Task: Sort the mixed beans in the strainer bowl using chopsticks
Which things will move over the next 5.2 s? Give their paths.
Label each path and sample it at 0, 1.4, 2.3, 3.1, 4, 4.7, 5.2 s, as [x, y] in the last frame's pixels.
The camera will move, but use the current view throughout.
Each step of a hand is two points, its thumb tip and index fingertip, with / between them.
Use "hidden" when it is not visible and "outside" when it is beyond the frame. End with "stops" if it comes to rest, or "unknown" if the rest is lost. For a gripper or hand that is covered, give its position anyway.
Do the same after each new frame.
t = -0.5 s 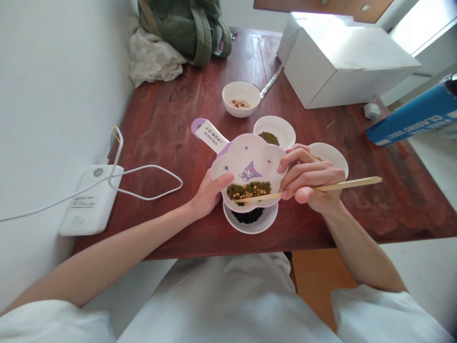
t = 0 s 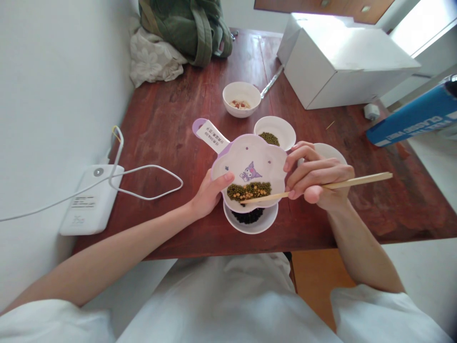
pair of wooden chopsticks: [318, 188] [313, 192] [311, 190] [315, 184] [310, 189] [315, 189] [331, 178]
right hand: [299, 205]/[287, 203] [295, 207]/[286, 204] [294, 205]/[283, 203] [311, 192]/[292, 195] [298, 202]/[285, 202] [313, 197]/[296, 201] [311, 176]/[299, 188]

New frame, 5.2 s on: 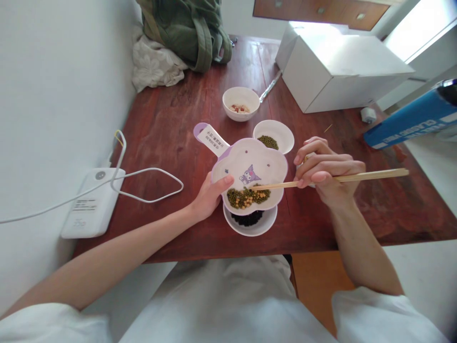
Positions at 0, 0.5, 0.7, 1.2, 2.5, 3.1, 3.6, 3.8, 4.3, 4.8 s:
pair of wooden chopsticks: [328, 180] [313, 185] [309, 188] [301, 193] [306, 190] [305, 193] [307, 192] [309, 191] [306, 190] [305, 189]
left hand: [233, 174]/[247, 170] [233, 175]/[248, 169] [233, 174]/[247, 170] [232, 175]/[246, 171] [233, 175]/[247, 170] [234, 174]/[247, 169] [233, 174]/[246, 169] [234, 174]/[247, 167] [235, 172]/[240, 153] [234, 172]/[239, 153]
right hand: [309, 178]/[298, 190] [295, 191]/[286, 196] [289, 194]/[283, 198] [284, 206]/[278, 203] [290, 199]/[281, 202] [292, 202]/[281, 205] [299, 202]/[285, 205] [305, 200]/[290, 205] [305, 193]/[288, 203] [305, 190]/[286, 201]

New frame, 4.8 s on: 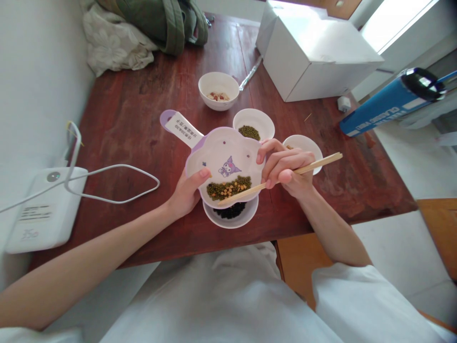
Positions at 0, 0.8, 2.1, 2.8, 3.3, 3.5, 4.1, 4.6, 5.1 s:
pair of wooden chopsticks: [281, 179] [277, 179] [277, 177] [262, 173] [262, 167] [266, 169] [290, 173] [283, 158] [269, 178]
left hand: [209, 166]/[217, 146] [215, 169]/[220, 146] [210, 162]/[224, 149] [206, 162]/[221, 154] [199, 161]/[213, 162] [196, 161]/[213, 161] [198, 160]/[215, 162] [205, 155]/[212, 161] [203, 154]/[209, 159]
right hand: [279, 180]/[264, 193] [274, 177]/[261, 190] [273, 173]/[262, 186] [290, 164]/[257, 132] [272, 165]/[233, 137] [273, 167]/[249, 134] [272, 184]/[262, 182] [247, 177]/[239, 177] [227, 187]/[237, 187]

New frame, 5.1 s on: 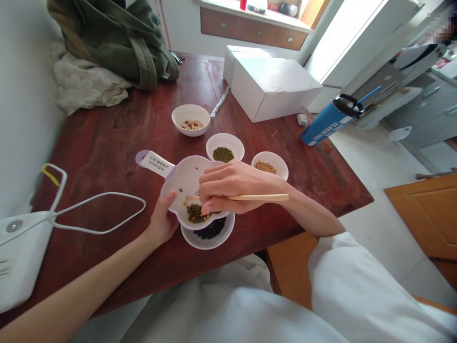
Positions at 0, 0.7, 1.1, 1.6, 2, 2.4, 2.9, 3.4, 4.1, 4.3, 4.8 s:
pair of wooden chopsticks: [236, 198] [246, 219] [247, 224] [249, 228] [252, 223] [250, 223] [251, 198] [259, 242] [278, 231] [264, 222] [245, 215]
left hand: [178, 183]/[186, 185] [177, 186]/[187, 185] [177, 184]/[187, 185] [178, 183]/[189, 185] [177, 184]/[189, 184] [179, 185]/[191, 186] [179, 186]/[187, 185] [180, 187]/[190, 185] [181, 187]/[190, 186] [180, 188]/[195, 188] [178, 190]/[198, 191]
right hand: [197, 213]/[211, 210] [199, 235]/[215, 224] [197, 232]/[214, 227] [199, 231]/[216, 223] [204, 220]/[226, 212] [201, 230]/[233, 213] [201, 224]/[234, 204] [206, 274]/[241, 229] [218, 251]/[241, 232] [212, 237]/[236, 230] [203, 230]/[224, 228]

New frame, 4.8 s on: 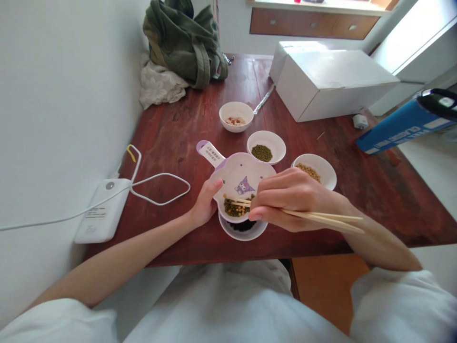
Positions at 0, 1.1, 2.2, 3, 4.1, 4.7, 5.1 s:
pair of wooden chopsticks: [291, 212] [293, 207] [293, 210] [294, 210] [292, 212] [288, 214] [298, 197]
right hand: [248, 216]/[265, 220] [247, 210]/[269, 217] [247, 211]/[275, 219] [247, 212]/[266, 220] [247, 214]/[266, 221] [242, 213]/[275, 220] [268, 192]/[265, 205]

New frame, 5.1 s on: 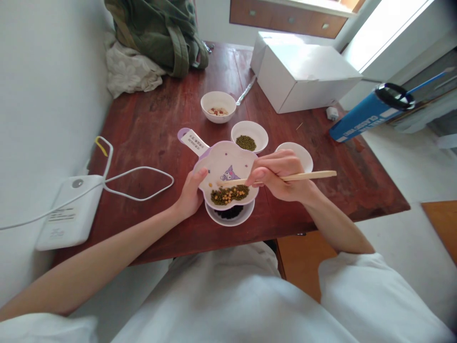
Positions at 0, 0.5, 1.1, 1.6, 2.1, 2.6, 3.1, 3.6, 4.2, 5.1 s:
pair of wooden chopsticks: [278, 178] [289, 161] [277, 178] [271, 181] [269, 182] [269, 182] [270, 179] [284, 173] stops
right hand: [250, 174]/[249, 190] [284, 147]/[268, 171] [276, 183]/[257, 192] [258, 192]/[252, 195] [256, 188]/[250, 194] [257, 189]/[251, 196] [258, 182]/[253, 192] [292, 162]/[276, 188] [294, 159]/[269, 187] [312, 160]/[271, 188]

